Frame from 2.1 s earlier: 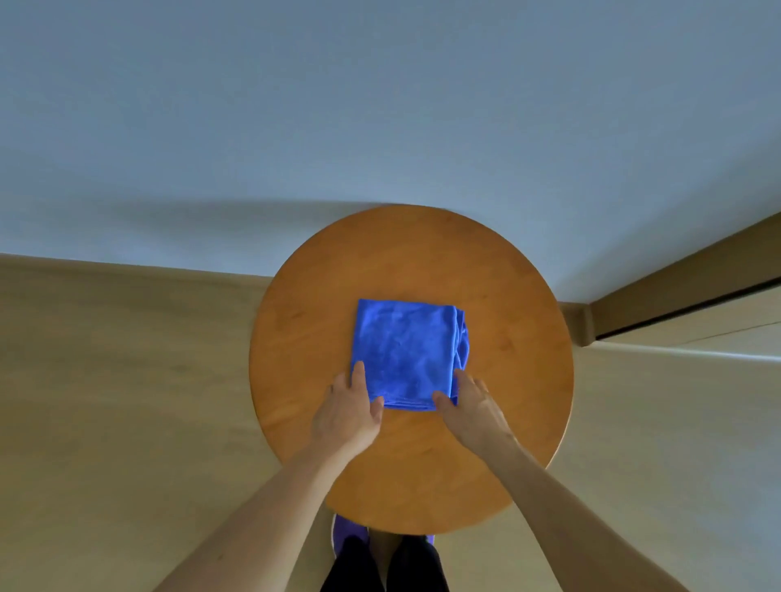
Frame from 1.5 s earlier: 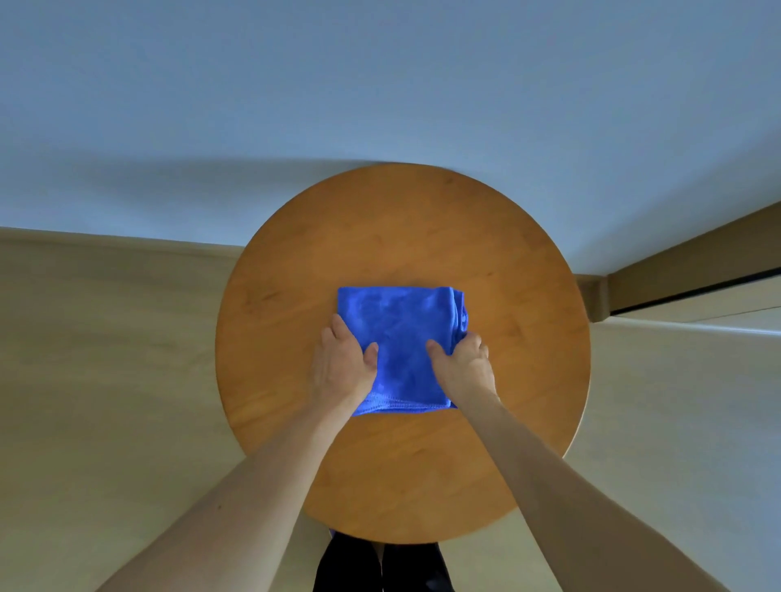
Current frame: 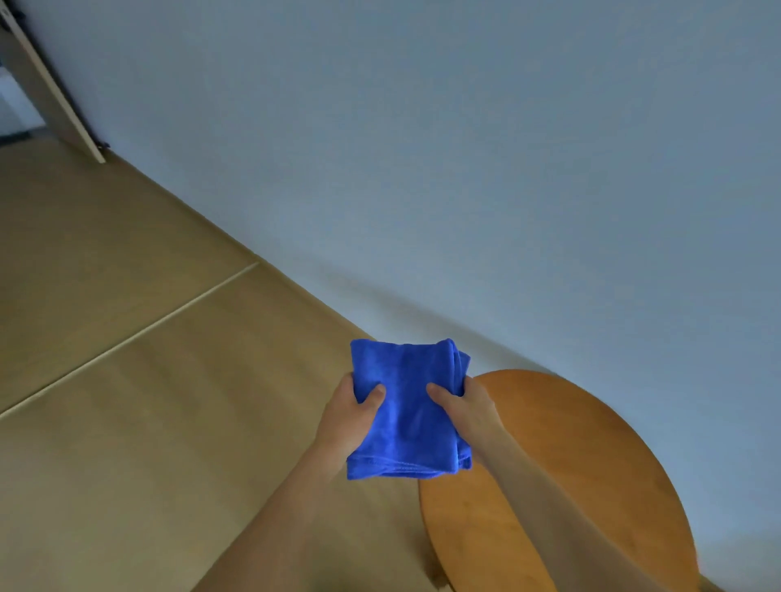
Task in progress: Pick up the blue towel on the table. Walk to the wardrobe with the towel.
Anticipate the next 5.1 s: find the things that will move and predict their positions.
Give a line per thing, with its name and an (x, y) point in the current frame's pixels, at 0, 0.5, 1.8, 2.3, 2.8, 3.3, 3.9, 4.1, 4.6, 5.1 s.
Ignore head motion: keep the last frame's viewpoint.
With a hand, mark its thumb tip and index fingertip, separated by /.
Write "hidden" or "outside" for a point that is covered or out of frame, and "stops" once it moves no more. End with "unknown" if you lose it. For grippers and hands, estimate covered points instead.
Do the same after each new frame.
blue towel: (409, 409) (216, 358) (108, 213) (54, 183) (48, 138) (21, 124) outside outside outside outside
left hand: (380, 385)/(378, 383) (177, 340)/(177, 336) (78, 210)/(74, 210) (23, 182)/(21, 186) (21, 142)/(18, 149) outside outside outside outside outside
right hand: (428, 387)/(436, 386) (231, 326)/(242, 322) (110, 199)/(118, 190) (58, 168)/(61, 163) (48, 125)/(44, 121) (20, 112)/(19, 110) outside outside outside outside

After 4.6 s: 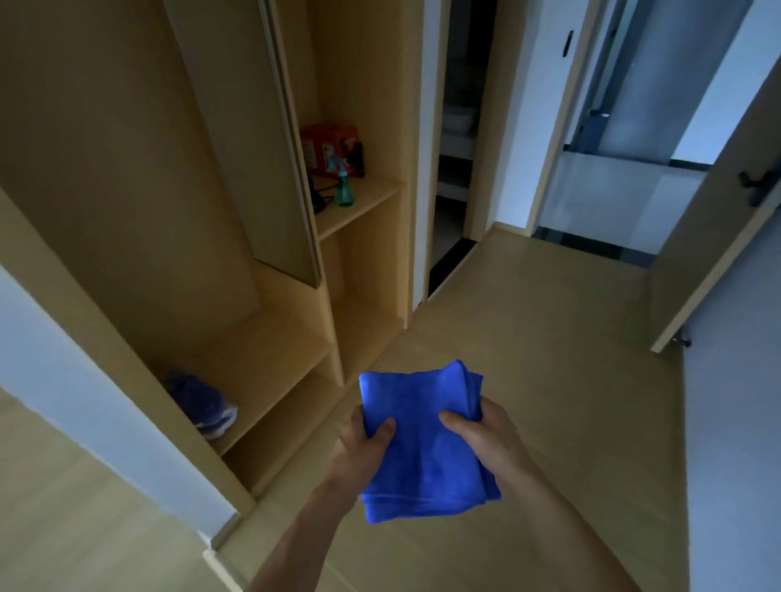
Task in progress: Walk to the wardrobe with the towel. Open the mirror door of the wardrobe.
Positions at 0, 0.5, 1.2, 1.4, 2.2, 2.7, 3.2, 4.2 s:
blue towel: (423, 442) (415, 353) (361, 277) (354, 260) (313, 213) (294, 176) (302, 173) (349, 175)
framed mirror door: (254, 140) (254, 140) (254, 140) (254, 140) (254, 140) (254, 140) (224, 69) (252, 73)
left hand: (389, 417)/(383, 416) (391, 339)/(384, 338) (337, 271)/(334, 274) (329, 253)/(327, 261) (286, 190)/(292, 183) (276, 131)/(276, 134) (282, 111)/(278, 115) (326, 120)/(325, 123)
right hand: (442, 415)/(439, 407) (427, 328)/(425, 327) (367, 256)/(367, 252) (357, 239)/(358, 238) (318, 198)/(313, 196) (295, 134)/(292, 124) (285, 115)/(276, 113) (326, 125)/(323, 122)

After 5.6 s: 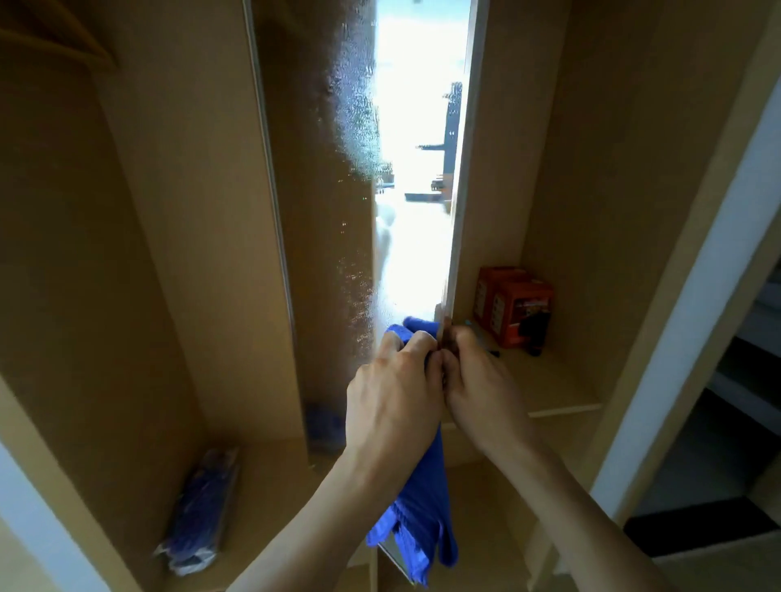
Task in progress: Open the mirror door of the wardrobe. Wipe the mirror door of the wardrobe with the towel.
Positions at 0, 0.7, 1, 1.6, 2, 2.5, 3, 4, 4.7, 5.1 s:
blue towel: (419, 488) (454, 437) (451, 427) (389, 414) (314, 413) (278, 408) (274, 386) (277, 373) (298, 409) (335, 410)
framed mirror door: (366, 244) (377, 219) (370, 225) (353, 241) (355, 235) (346, 232) (349, 220) stops
left hand: (435, 345)/(431, 352) (466, 320)/(469, 317) (465, 316)/(462, 293) (384, 324)/(387, 306) (294, 313)/(291, 306) (235, 300)/(214, 297) (237, 289)/(239, 283) (251, 287)/(237, 272) (281, 299)/(283, 288) (321, 288)/(333, 290)
right hand: (442, 350)/(433, 345) (469, 320)/(460, 316) (471, 307)/(463, 306) (469, 303)/(466, 301) (456, 314)/(474, 287) (457, 313)/(477, 284) (453, 307)/(478, 274) (432, 301)/(463, 269) (391, 320)/(415, 279) (345, 329)/(354, 321)

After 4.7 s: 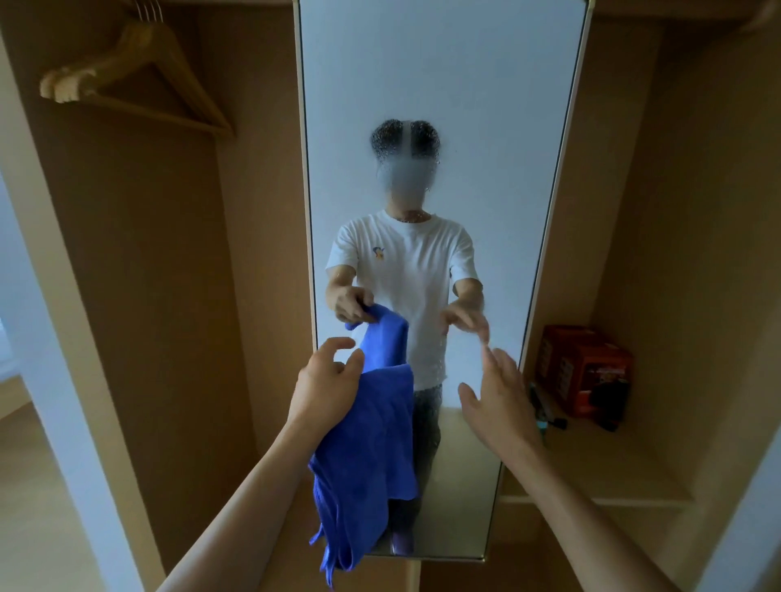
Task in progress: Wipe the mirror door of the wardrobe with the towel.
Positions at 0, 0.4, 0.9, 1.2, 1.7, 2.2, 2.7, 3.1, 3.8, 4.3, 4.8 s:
blue towel: (360, 461) (400, 471) (441, 498) (435, 464) (429, 448) (438, 415) (448, 435) (448, 434) (454, 429) (445, 429) (407, 386)
left hand: (354, 348)/(356, 336) (395, 343)/(406, 345) (459, 426)/(451, 420) (428, 386)/(437, 393) (404, 360)/(412, 375) (377, 342)/(406, 358) (419, 352)/(444, 376) (402, 337)/(433, 356) (452, 351)/(448, 372) (439, 338)/(418, 374) (393, 292)/(389, 320)
right hand: (458, 379)/(485, 338) (417, 387)/(423, 377) (437, 405)/(442, 397) (457, 411)/(448, 397) (467, 401)/(457, 387) (480, 377)/(468, 357) (464, 392)/(444, 369) (450, 377)/(434, 357) (461, 379)/(448, 359) (448, 343)/(433, 346) (395, 338)/(394, 326)

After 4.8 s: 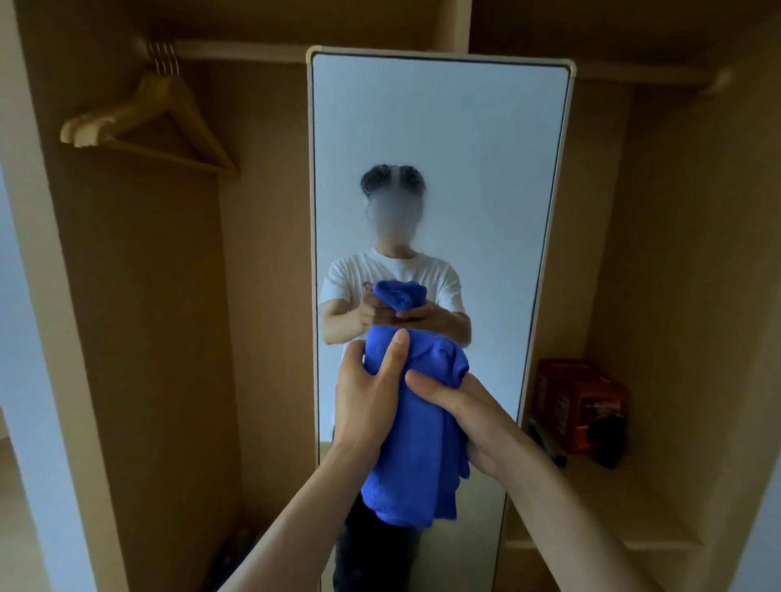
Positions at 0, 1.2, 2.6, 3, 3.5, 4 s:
blue towel: (415, 425) (404, 226) (383, 154) (384, 85) (380, 157) (428, 88)
framed mirror door: (430, 327) (423, 234) (427, 224) (428, 241) stops
left hand: (401, 330)/(395, 358) (345, 150)/(356, 159) (310, 158)/(311, 114) (307, 153)/(310, 106) (310, 164)/(313, 135) (326, 150)/(310, 113)
right hand: (403, 376)/(400, 363) (379, 182)/(378, 154) (366, 164)/(339, 136) (360, 76)/(334, 33) (358, 165)/(337, 144) (400, 80)/(378, 54)

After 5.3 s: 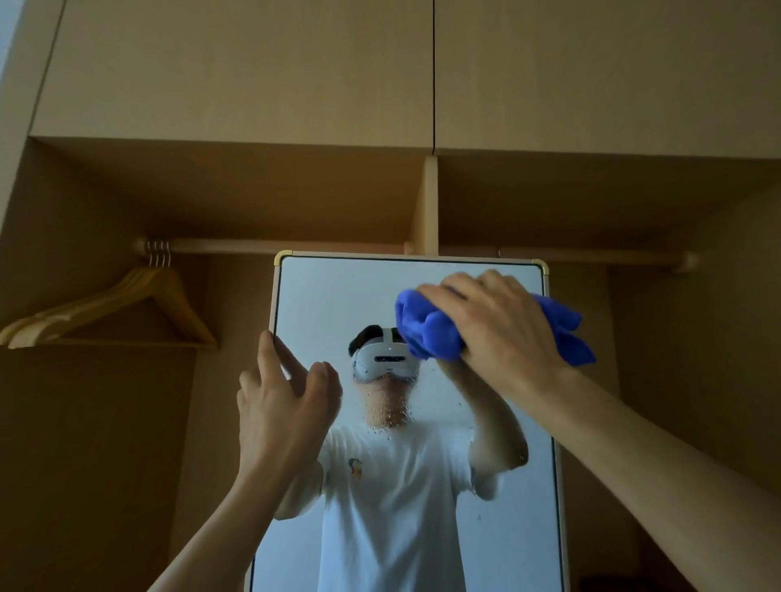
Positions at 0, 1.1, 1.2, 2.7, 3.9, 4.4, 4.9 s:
blue towel: (482, 325) (530, 318) (525, 338) (362, 325) (316, 454) (319, 380) (335, 448)
left hand: (323, 358)/(266, 326) (325, 363)/(263, 331) (326, 364)/(264, 332) (282, 369)/(267, 329) (221, 388)/(268, 392) (209, 402)/(273, 402) (233, 429)/(283, 448)
right hand: (452, 325)/(427, 295) (522, 317)/(511, 283) (525, 336)/(517, 301) (357, 286)/(375, 270) (282, 463)/(257, 437) (308, 383)/(296, 365) (309, 447)/(298, 433)

